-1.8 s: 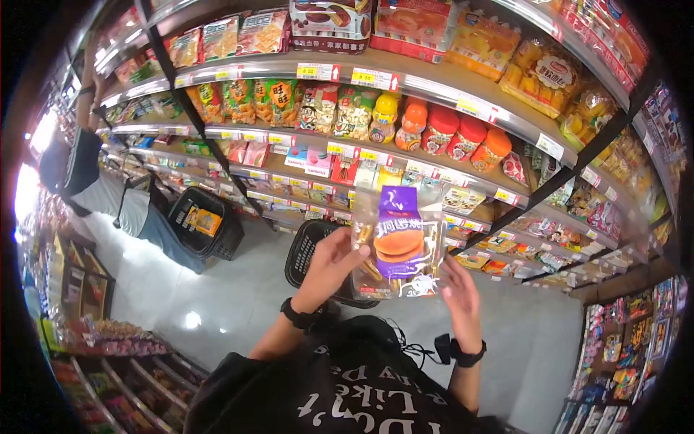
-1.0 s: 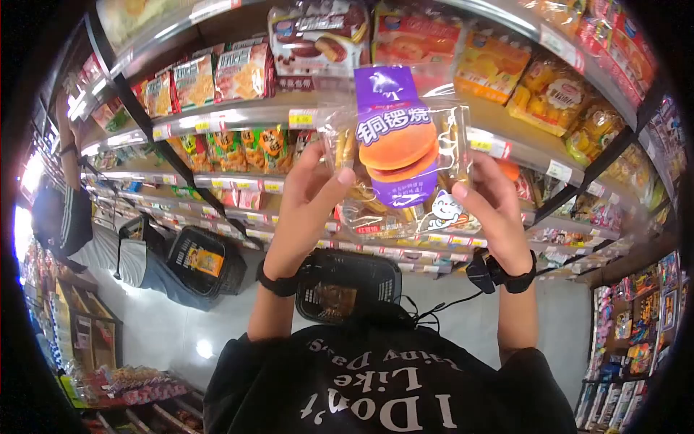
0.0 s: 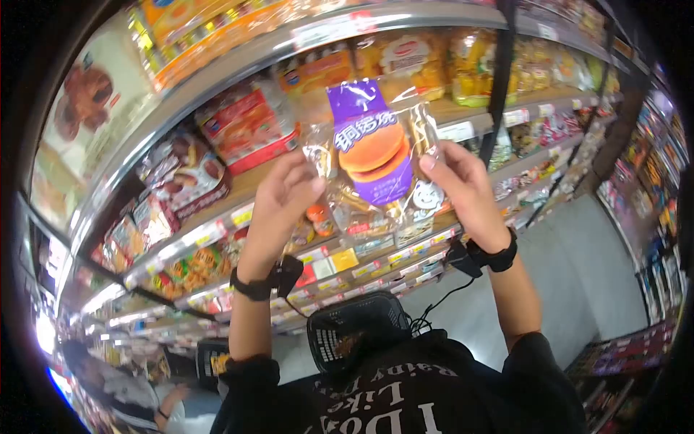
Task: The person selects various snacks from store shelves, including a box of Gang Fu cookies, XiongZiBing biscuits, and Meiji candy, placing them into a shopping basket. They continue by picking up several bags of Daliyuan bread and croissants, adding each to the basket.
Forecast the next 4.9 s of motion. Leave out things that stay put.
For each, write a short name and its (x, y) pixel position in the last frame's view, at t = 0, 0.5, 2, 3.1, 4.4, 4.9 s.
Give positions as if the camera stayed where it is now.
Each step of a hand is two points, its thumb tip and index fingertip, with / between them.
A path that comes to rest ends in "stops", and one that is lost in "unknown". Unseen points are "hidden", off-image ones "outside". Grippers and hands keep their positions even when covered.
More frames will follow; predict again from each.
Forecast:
clear dorayaki bag with purple label: (372, 161) (489, 206) (513, 244) (455, 218) stops
left hand: (321, 184)/(315, 159) (450, 224)/(449, 201) (501, 257)/(496, 260) (448, 231)/(436, 226) (451, 220)/(446, 215) (454, 222)/(445, 210)
right hand: (423, 161)/(414, 152) (521, 232)/(512, 217) (533, 249)/(525, 240) (462, 225)/(461, 216) (457, 222)/(452, 221) (454, 219)/(447, 215)

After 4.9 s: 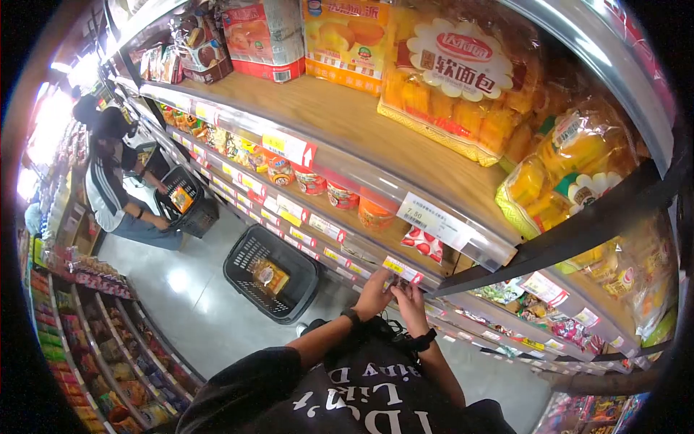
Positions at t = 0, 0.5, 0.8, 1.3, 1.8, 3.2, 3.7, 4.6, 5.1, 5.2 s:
yellow Daliyuan soft bread bag: (269, 276) (269, 276) (269, 276) (269, 276) (269, 276) (242, 260) (222, 214) (366, 101) (434, 84) (439, 87)
left hand: (392, 289)/(396, 271) (400, 295)/(401, 263) (387, 306)/(389, 280) (289, 293)/(292, 288) (227, 282)/(232, 284) (217, 258)/(224, 249) (176, 217)/(190, 189) (282, 83)/(312, 81) (365, 58)/(375, 24) (371, 70)/(384, 41)
right hand: (393, 287)/(397, 277) (392, 281)/(391, 277) (398, 279)/(395, 276) (364, 282)/(362, 284) (258, 262)/(260, 265) (240, 258)/(248, 248) (205, 253)/(234, 220) (416, 114)/(458, 100) (475, 116)/(507, 97) (472, 124)/(505, 107)

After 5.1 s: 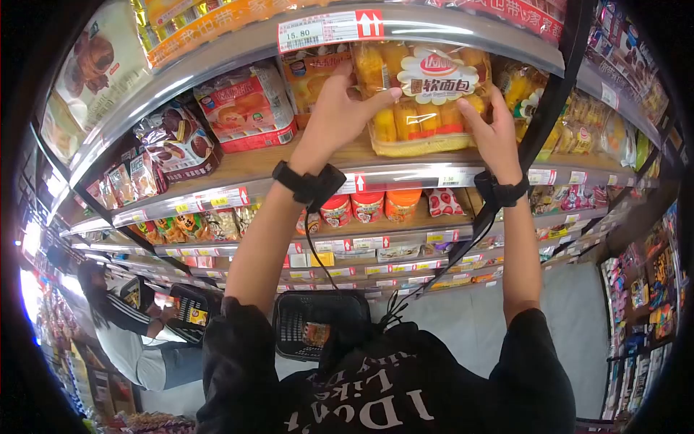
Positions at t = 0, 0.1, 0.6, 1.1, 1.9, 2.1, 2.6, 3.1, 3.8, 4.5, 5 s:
yellow Daliyuan soft bread bag: (427, 94) (428, 95) (448, 106) stops
small orange cake pack: (316, 334) (316, 334) (316, 334) (316, 334) (316, 334) (318, 335) (307, 333) (292, 355) (350, 355) (279, 166) (311, 99)
left hand: (401, 94)/(380, 69) (401, 101)/(385, 78) (377, 157)/(352, 119) (249, 345)/(253, 345) (297, 340)/(299, 340) (301, 340)/(302, 339) (298, 347)/(303, 348) (287, 359)/(293, 345) (326, 349)/(316, 327) (243, 171)/(251, 142) (275, 98)/(267, 75)
right hand: (462, 102)/(468, 83) (463, 107)/(470, 89) (469, 133)/(503, 123) (337, 280)/(339, 275) (321, 333)/(322, 324) (323, 330)/(323, 322) (318, 332)/(321, 319) (321, 353)/(323, 339) (385, 358)/(396, 331) (336, 198)/(351, 172) (343, 119)/(365, 93)

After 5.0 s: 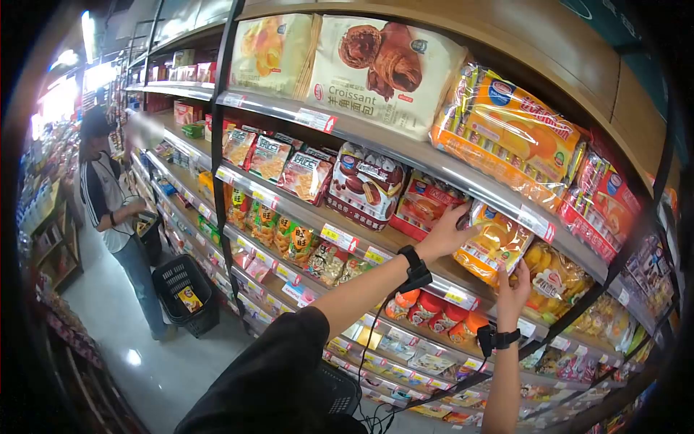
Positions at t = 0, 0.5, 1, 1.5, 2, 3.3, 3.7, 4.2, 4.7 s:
small orange cake pack: (493, 244) (489, 249) (445, 229) stops
cream chocolate croissant bag: (382, 74) (382, 74) (382, 74) (369, 69) (351, 62) (362, 220) (319, 352) (308, 395) (301, 391)
left hand: (479, 230)/(474, 207) (468, 248)/(460, 218) (344, 120)/(332, 92) (312, 77)/(297, 66) (297, 90)/(285, 62) (249, 227)/(281, 176) (289, 362)/(294, 358) (293, 392)/(298, 393) (291, 391)/(293, 396)
right hand: (503, 267)/(516, 257) (491, 279)/(506, 262) (418, 192)/(431, 151) (363, 52)/(393, 21) (342, 73)/(355, 25) (405, 274)/(419, 257) (344, 361)/(349, 348) (337, 400)/(335, 400) (312, 390)/(313, 391)

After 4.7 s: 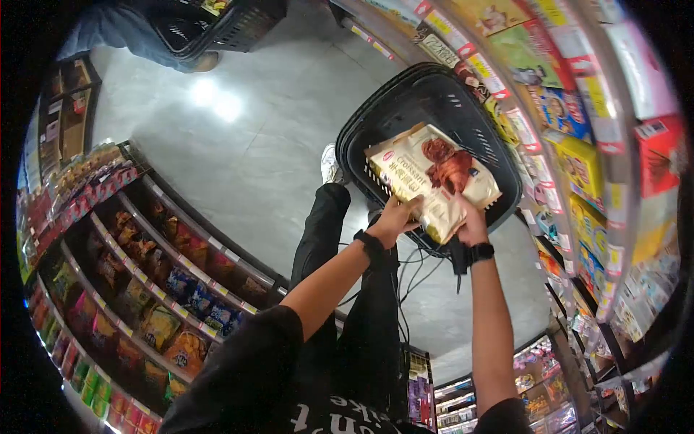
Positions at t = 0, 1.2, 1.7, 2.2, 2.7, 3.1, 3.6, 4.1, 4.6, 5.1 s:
cream chocolate croissant bag: (433, 178) (416, 148) stops
left hand: (420, 197)/(417, 198) (399, 207)/(402, 200) (63, 359)/(99, 325) unknown
right hand: (457, 193)/(454, 185) (426, 228)/(427, 221) (450, 274)/(465, 253) unknown

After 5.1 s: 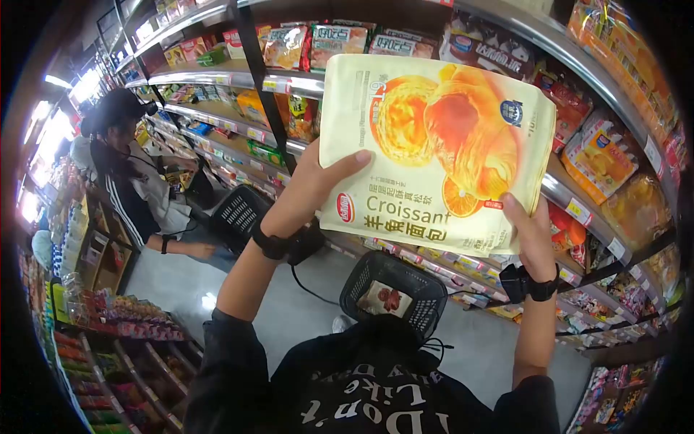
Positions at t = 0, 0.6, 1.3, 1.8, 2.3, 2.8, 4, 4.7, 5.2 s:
pale yellow orange croissant bag: (434, 154) (401, 299) (392, 294) stops
left hand: (368, 157)/(369, 139) (372, 293)/(373, 295) (375, 295)/(375, 295) (371, 298)/(369, 295) (381, 310)/(369, 300) (355, 306)/(346, 298) unknown
right hand: (504, 196)/(504, 178) (436, 312)/(429, 316) (412, 301)/(409, 304) (400, 302)/(398, 307) (400, 317)/(401, 321) (415, 350)/(418, 351) unknown

